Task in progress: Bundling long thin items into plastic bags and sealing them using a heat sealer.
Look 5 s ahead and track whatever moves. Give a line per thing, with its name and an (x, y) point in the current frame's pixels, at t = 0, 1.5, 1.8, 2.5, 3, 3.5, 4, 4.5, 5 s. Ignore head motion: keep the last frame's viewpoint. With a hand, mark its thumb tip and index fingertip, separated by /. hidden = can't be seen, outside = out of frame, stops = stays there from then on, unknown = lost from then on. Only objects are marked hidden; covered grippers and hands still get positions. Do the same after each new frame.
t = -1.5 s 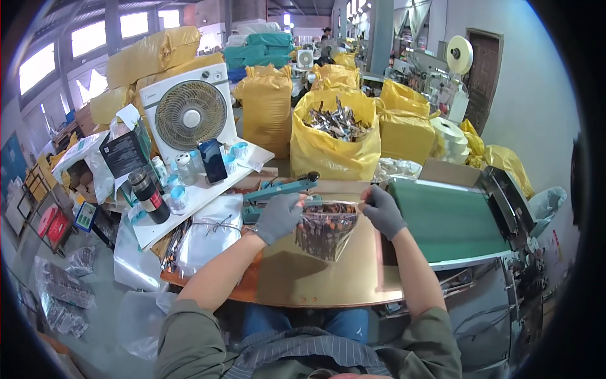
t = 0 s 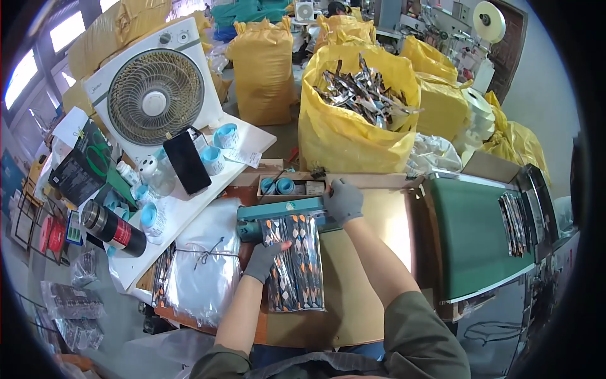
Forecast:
clear bag filled with wrapped sticks: (294, 262) (273, 285) stops
small clear plastic bag: hidden (311, 330) (326, 343) (289, 264) (308, 267) (300, 267) stops
left hand: (287, 244)/(286, 240) (292, 320)/(298, 325) (321, 362)/(334, 354) (329, 266)/(315, 250) (340, 272)/(320, 252) (333, 265)/(314, 248) (331, 265)/(312, 247) unknown
right hand: (328, 188)/(333, 188) (327, 326)/(331, 326) (329, 312)/(329, 308) (343, 312)/(354, 296) (351, 317)/(363, 301) stops

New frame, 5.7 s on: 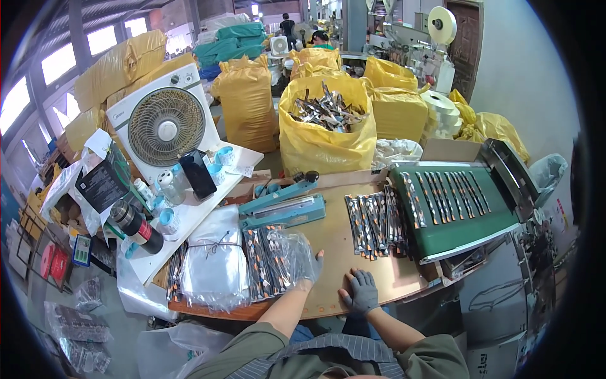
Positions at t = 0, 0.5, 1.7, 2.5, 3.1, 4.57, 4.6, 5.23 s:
small clear plastic bag: (294, 257) (294, 256) (286, 258) (303, 240) (317, 226) (339, 294) (354, 298) (354, 233)
bundle of patterned wrapped sticks: (376, 225) (376, 225) (376, 225) (349, 243) (348, 252) (351, 305) (357, 307) (354, 238)
left hand: (321, 251)/(303, 239) (322, 251)/(305, 239) (317, 251)/(300, 240) (346, 219)/(346, 229) (350, 276)/(336, 233) (352, 297)/(342, 292) (348, 284)/(339, 279) (327, 217)/(324, 223)

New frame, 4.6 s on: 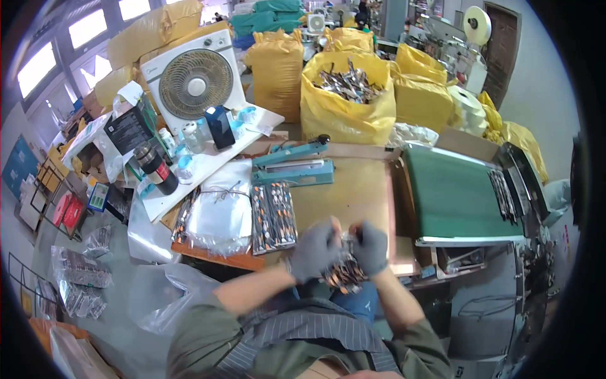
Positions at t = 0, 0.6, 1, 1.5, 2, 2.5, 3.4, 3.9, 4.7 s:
clear bag filled with wrapped sticks: (274, 217) (274, 217) (274, 217) (274, 217) (274, 217) (274, 217) (154, 245) (201, 291) hidden
small clear plastic bag: (343, 258) (354, 194) (357, 207) (310, 212) (294, 202) (291, 202) (142, 236) (197, 284) hidden
bundle of patterned wrapped sticks: (344, 267) (354, 198) (355, 212) (310, 219) (296, 208) (292, 209) (149, 238) (202, 284) hidden
large translucent plastic sack: (172, 296) (172, 296) (172, 296) (172, 296) (172, 296) (172, 296) (172, 296) (198, 304) (181, 294)
left hand: (339, 240)/(331, 235) (330, 172)/(327, 179) (335, 184)/(334, 187) (319, 209)/(316, 193) (287, 180)/(286, 188) (272, 198)/(256, 196) (132, 287)/(137, 293) (166, 330)/(167, 333) (221, 214)/(214, 215)
right hand: (352, 233)/(356, 231) (386, 176)/(385, 177) (398, 176)/(399, 172) (331, 158)/(340, 162) (305, 125)/(313, 123) (322, 149)/(327, 152) (159, 252)/(153, 238) (192, 287)/(188, 285) (338, 250)/(343, 238)

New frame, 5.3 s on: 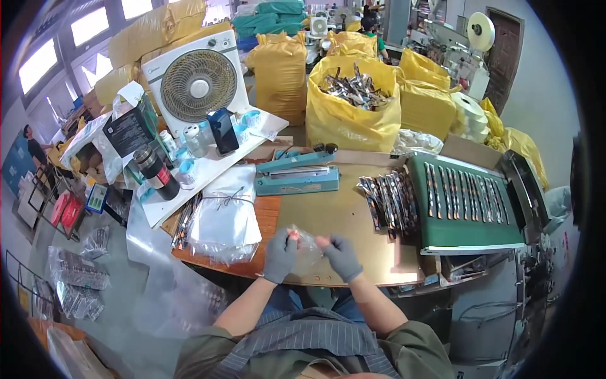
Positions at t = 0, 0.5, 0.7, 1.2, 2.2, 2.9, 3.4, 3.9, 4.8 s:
small clear plastic bag: (306, 249) (317, 238) (313, 232) (314, 242) (320, 205) (315, 177) (321, 196) (329, 221) (336, 211)
bundle of patterned wrapped sticks: (388, 202) (388, 202) (388, 202) (388, 202) (368, 216) (353, 189) (332, 259) (325, 284) (335, 212)
left hand: (298, 235)/(298, 242) (293, 220)/(301, 226) (292, 226)/(295, 231) (289, 229)/(302, 227) (356, 209)/(338, 200) (355, 218)/(345, 186) (326, 252)/(332, 235) (301, 217)/(304, 195) (302, 207)/(295, 208)
right hand: (314, 248)/(317, 252) (336, 217)/(337, 232) (323, 233)/(327, 235) (334, 225)/(336, 213) (394, 198)/(415, 189) (355, 209)/(358, 186) (319, 232)/(330, 195) (306, 232)/(297, 229) (367, 204)/(368, 203)

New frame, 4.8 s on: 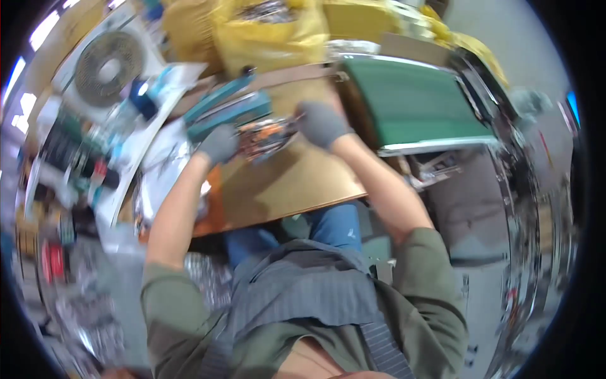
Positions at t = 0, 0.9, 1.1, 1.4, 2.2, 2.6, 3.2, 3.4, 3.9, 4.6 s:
small clear plastic bag: (266, 138) (268, 136) (274, 124) (275, 129) (249, 153) (242, 147) (232, 153) (236, 165) stops
bundle of patterned wrapped sticks: (266, 140) (268, 141) (274, 129) (275, 134) (250, 157) (243, 150) (233, 156) (236, 168) stops
left hand: (235, 148)/(229, 152) (225, 102)/(225, 108) (234, 104)/(236, 109) (241, 103)/(243, 104) (247, 146)/(247, 145) (235, 141)/(233, 145) (215, 165)/(211, 166) (188, 194)/(188, 198) (313, 218)/(307, 213) (323, 322)/(310, 314)
right hand: (298, 121)/(299, 120) (304, 104)/(308, 107) (308, 92)/(309, 95) (316, 87)/(315, 80) (245, 63)/(255, 60) (259, 86)/(260, 86) (260, 136)/(274, 117) (315, 197)/(320, 176) (316, 200)/(324, 175) (445, 299)/(433, 313)

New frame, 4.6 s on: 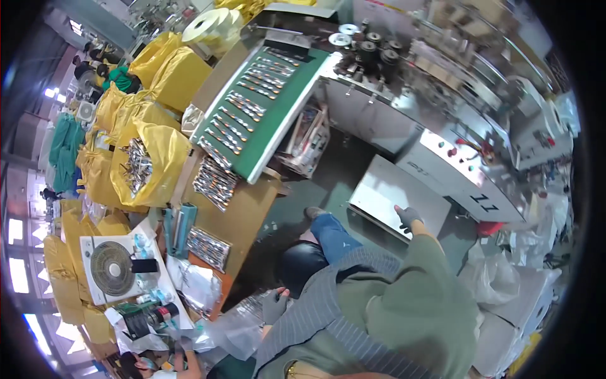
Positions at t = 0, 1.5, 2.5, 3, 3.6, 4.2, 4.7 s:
bundle of patterned wrapped sticks: (216, 180) (216, 180) (216, 180) (216, 180) (216, 180) (208, 178) (219, 195)
left hand: (287, 291)/(284, 289) (391, 286)/(382, 285) (410, 314)/(402, 313) (379, 323)/(374, 321) (320, 337)/(320, 336) (217, 235)/(218, 238) (210, 192)/(218, 190)
right hand: (395, 206)/(400, 218) (557, 183)/(554, 180) (554, 172)/(553, 174) (449, 246)/(447, 250) (346, 228)/(350, 225) (210, 176)/(211, 153) (207, 191)/(216, 178)

